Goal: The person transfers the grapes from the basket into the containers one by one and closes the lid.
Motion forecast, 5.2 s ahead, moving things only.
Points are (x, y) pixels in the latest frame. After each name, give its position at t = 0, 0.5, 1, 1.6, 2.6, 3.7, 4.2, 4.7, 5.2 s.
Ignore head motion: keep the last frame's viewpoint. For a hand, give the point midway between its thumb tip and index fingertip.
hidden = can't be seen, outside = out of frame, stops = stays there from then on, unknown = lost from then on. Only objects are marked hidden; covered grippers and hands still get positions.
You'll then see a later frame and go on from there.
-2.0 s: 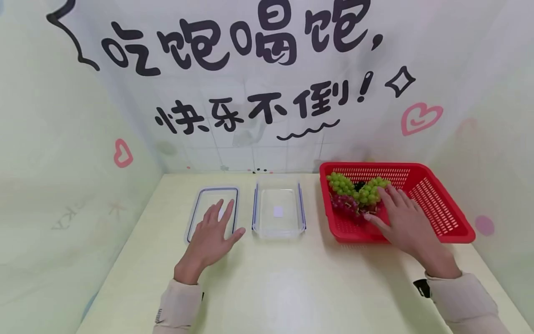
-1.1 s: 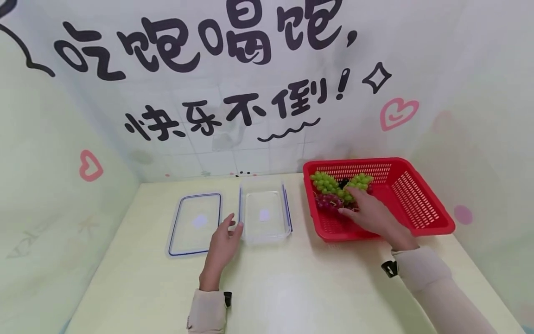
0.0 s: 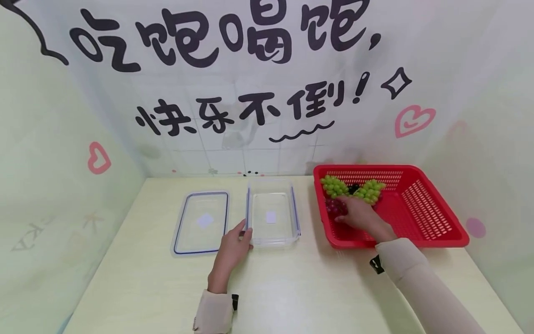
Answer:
bunch of red grapes: (335, 207) (335, 205) (337, 204) (337, 188) (308, 180) (282, 189) (274, 205) (269, 218) (267, 226)
right hand: (327, 209) (328, 208) (332, 206) (333, 190) (308, 182) (282, 188) (272, 202) (265, 215) (262, 224)

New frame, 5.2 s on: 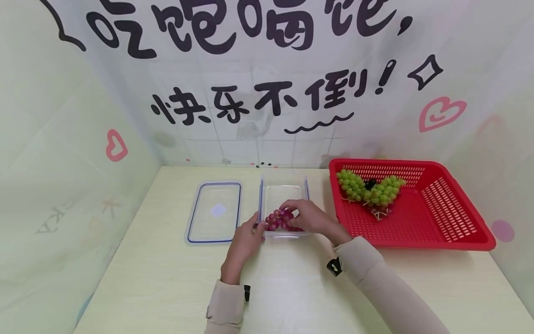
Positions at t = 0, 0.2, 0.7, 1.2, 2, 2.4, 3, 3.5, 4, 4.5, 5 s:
right hand: (275, 217) (275, 217) (280, 213) (285, 198) (325, 165) (345, 162) (366, 162) (377, 166) (379, 174) (376, 177) (376, 181)

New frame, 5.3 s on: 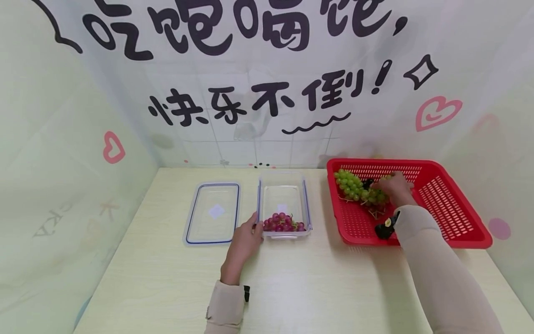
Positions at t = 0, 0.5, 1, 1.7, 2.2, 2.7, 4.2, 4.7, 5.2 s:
bunch of green grapes: (376, 195) (376, 195) (376, 193) (374, 188) (373, 180) (369, 171) (320, 172) (305, 176) (297, 178)
right hand: (375, 180) (373, 182) (374, 181) (375, 173) (374, 164) (368, 154) (320, 156) (306, 161) (296, 164)

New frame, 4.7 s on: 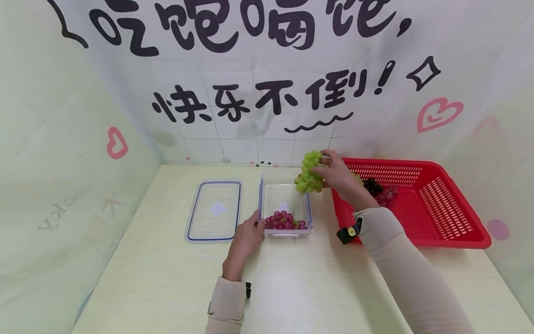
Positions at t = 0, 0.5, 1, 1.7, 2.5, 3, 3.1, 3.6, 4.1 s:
bunch of green grapes: (310, 173) (301, 176) (293, 180) (286, 186) (279, 192) (275, 198) stops
right hand: (308, 160) (299, 163) (292, 168) (283, 175) (276, 183) (275, 185) (275, 185) (278, 181) (283, 175)

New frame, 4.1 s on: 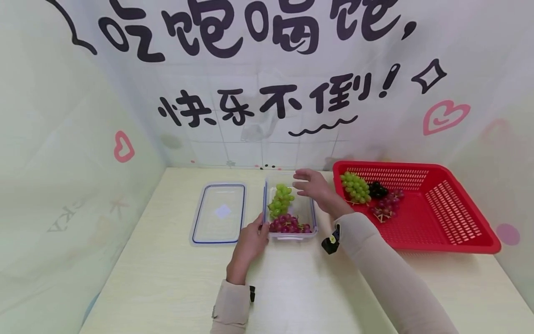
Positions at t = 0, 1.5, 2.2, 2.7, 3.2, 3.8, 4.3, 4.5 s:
right hand: (287, 178) (336, 164) (351, 169) (352, 171) (352, 174) (346, 181) (343, 184) (343, 185)

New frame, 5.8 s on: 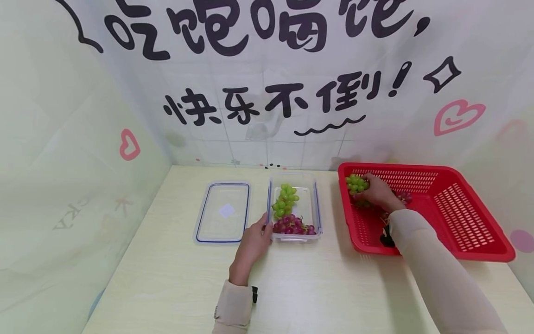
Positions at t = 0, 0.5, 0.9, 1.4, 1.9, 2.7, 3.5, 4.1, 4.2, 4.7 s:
bunch of green grapes: (358, 187) (358, 188) (358, 187) (363, 181) (362, 174) (348, 166) (327, 167) (313, 170) (312, 172) (305, 184)
right hand: (348, 191) (347, 192) (347, 191) (353, 182) (353, 172) (339, 163) (319, 163) (304, 167) (303, 169) (298, 180)

